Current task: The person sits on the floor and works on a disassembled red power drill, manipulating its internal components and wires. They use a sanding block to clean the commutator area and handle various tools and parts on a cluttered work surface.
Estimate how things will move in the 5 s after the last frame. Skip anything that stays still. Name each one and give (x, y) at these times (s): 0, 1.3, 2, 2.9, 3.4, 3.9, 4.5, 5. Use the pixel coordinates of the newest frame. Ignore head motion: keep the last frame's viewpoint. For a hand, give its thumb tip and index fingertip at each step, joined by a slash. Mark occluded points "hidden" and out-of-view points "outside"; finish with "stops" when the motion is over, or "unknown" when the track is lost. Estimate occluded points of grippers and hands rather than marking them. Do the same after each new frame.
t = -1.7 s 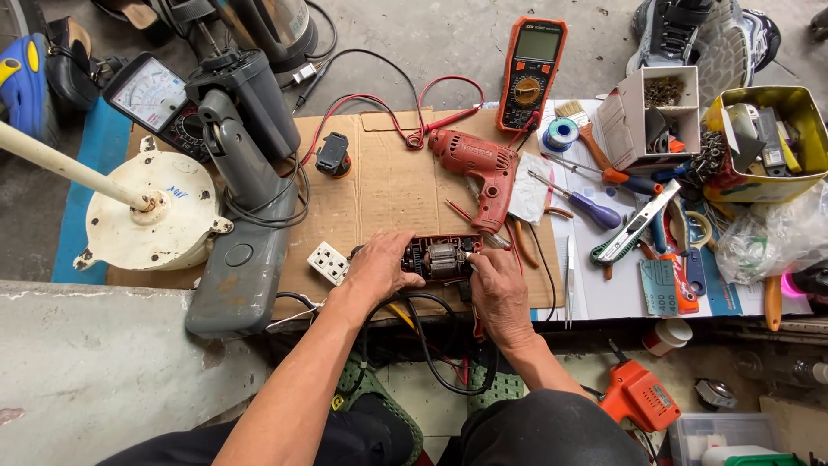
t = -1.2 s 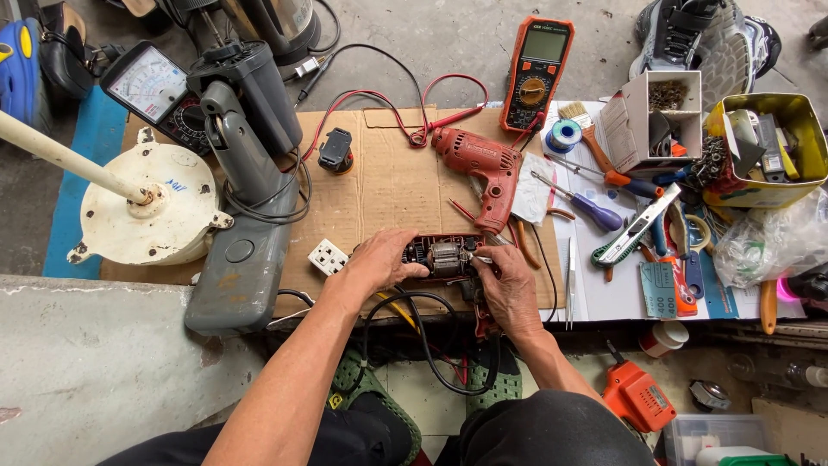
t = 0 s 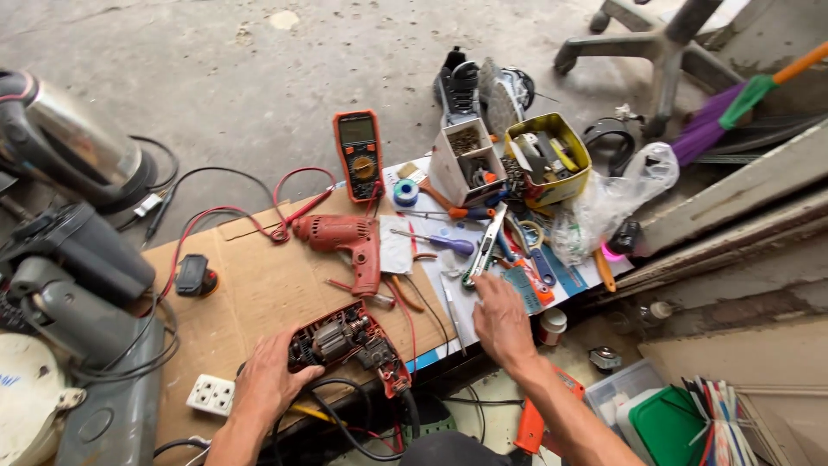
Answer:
gray-blue sanding block: hidden hidden hidden hidden (533, 151) (545, 128) (539, 147) hidden
left hand: (320, 370)/(302, 327) (316, 365)/(293, 322) (308, 383)/(290, 332) (322, 371)/(297, 326) (319, 372)/(294, 327) (319, 375)/(295, 328) (321, 367)/(295, 320) (421, 442)/outside
right hand: (481, 305)/(473, 276) (478, 339)/(463, 304) (441, 250)/(432, 235) (512, 160)/(531, 160) (548, 149)/(555, 165) (553, 137)/(554, 129) (534, 172)/(551, 165) (507, 208)/(509, 199)

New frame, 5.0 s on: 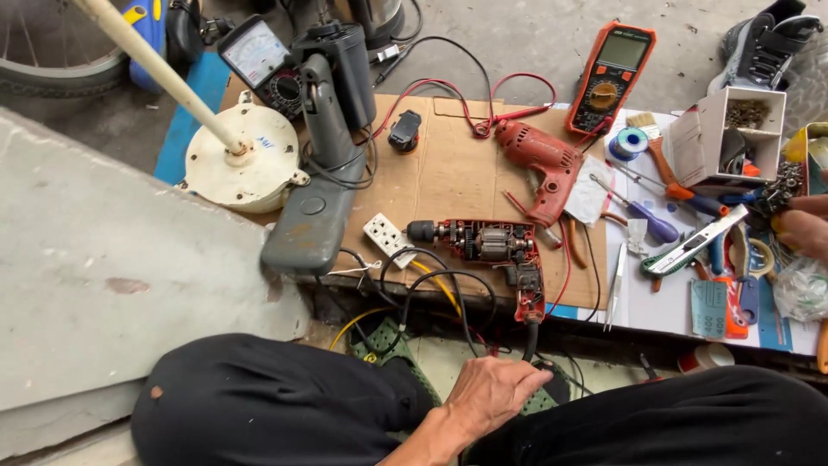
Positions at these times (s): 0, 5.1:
left hand: (545, 375)/(522, 390) (482, 358)/(478, 368)
right hand: (778, 214)/(783, 206) (763, 283)/(754, 279)

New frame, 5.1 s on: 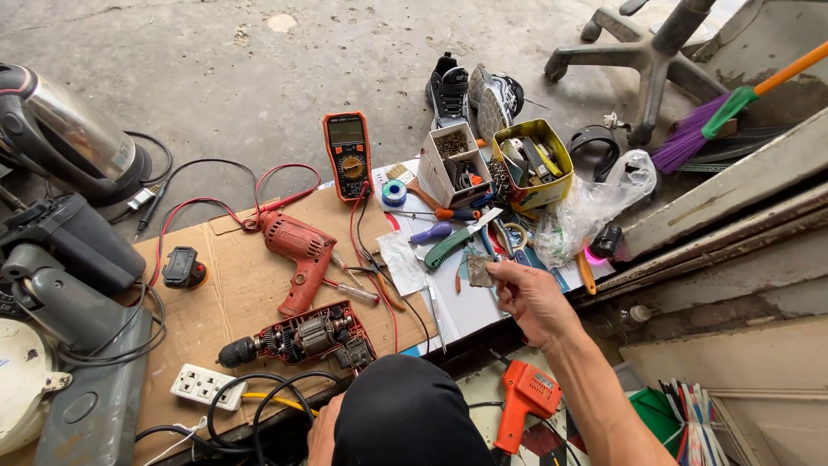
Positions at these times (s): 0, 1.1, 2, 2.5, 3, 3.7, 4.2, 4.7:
blue-backed gray sandpaper sheet: hidden (503, 293) (503, 293) (503, 293) (497, 280) (454, 327) (411, 351) (415, 325)
small worn sandpaper scrap: (481, 271) (394, 356) (479, 286) (532, 196) (585, 104) stops
left hand: (352, 448)/(354, 461) (383, 372)/(381, 359) unknown
right hand: (492, 269)/(487, 268) (413, 388)/(407, 360) (519, 267)/(513, 282) (567, 216)/(568, 196) (496, 294)/(503, 292) (466, 322)/(459, 324) (420, 352)/(416, 341) (429, 327)/(424, 315)

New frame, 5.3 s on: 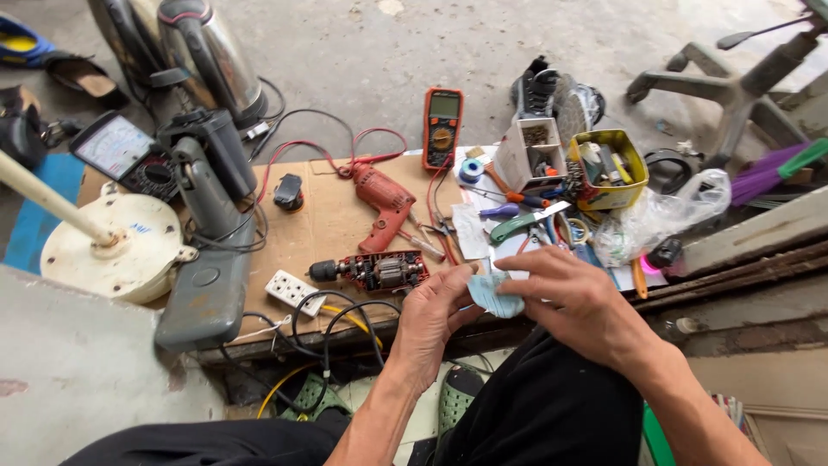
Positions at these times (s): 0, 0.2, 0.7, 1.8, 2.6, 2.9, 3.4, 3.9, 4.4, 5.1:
blue-backed gray sandpaper sheet: (494, 293) (463, 324) (440, 309) (419, 268) (429, 260) (427, 260) (421, 264) (426, 268) (423, 271) (414, 268)
left hand: (468, 275)/(478, 266) (447, 302)/(450, 295) (418, 284)/(426, 290) (390, 287)/(385, 252) (390, 286)/(384, 253) (390, 286)/(384, 253) (391, 286)/(384, 253) (391, 267)/(380, 240) (360, 263)/(360, 253) (371, 273)/(362, 255)
right hand: (521, 295)/(497, 290) (500, 319)/(482, 289) (426, 292)/(423, 296) (415, 269)/(418, 273) (424, 261)/(430, 267) (422, 264)/(430, 267) (415, 266)/(423, 269) (424, 261)/(428, 273) (425, 261)/(430, 280) (414, 260)/(421, 277)

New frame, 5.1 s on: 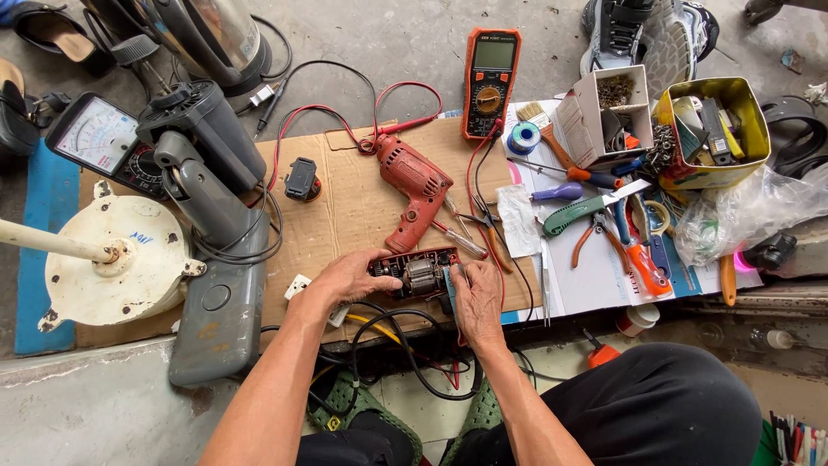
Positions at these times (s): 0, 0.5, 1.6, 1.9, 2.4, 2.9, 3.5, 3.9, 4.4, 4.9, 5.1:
left hand: (402, 285)/(392, 254) (404, 283)/(394, 255) (405, 317)/(390, 266) (411, 296)/(395, 262) (413, 299)/(398, 263) (414, 290)/(399, 261) (410, 304)/(392, 263) (413, 294)/(398, 260) (410, 296)/(397, 260) (410, 299)/(398, 262) (405, 314)/(392, 263)

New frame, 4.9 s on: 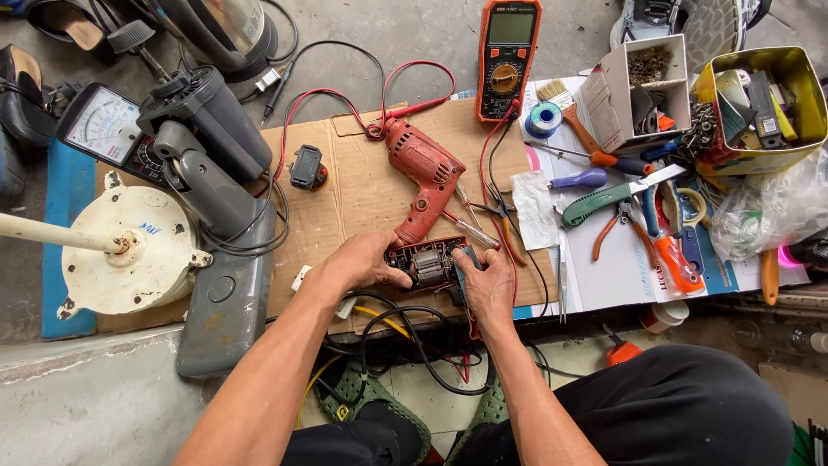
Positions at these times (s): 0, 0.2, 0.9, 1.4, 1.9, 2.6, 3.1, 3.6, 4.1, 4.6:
blue-backed gray sandpaper sheet: (466, 265) (465, 263) (470, 267) (467, 267) (465, 269) (466, 270) (470, 273) (483, 317) (461, 323) (462, 331)
left hand: (416, 289)/(405, 250) (412, 304)/(400, 251) (415, 277)/(406, 246) (413, 304)/(400, 253) (411, 304)/(397, 257) (412, 283)/(403, 255) (411, 307)/(394, 249) (442, 309)/(478, 301) (435, 342)/(446, 327) (428, 352)/(434, 331)
right hand: (453, 255)/(468, 273) (455, 254)/(469, 272) (458, 255)/(471, 273) (455, 258)/(470, 275) (453, 259)/(469, 278) (457, 260)/(472, 278) (462, 258)/(472, 277) (498, 314)/(480, 303) (499, 345)/(507, 304) (490, 339)/(483, 313)

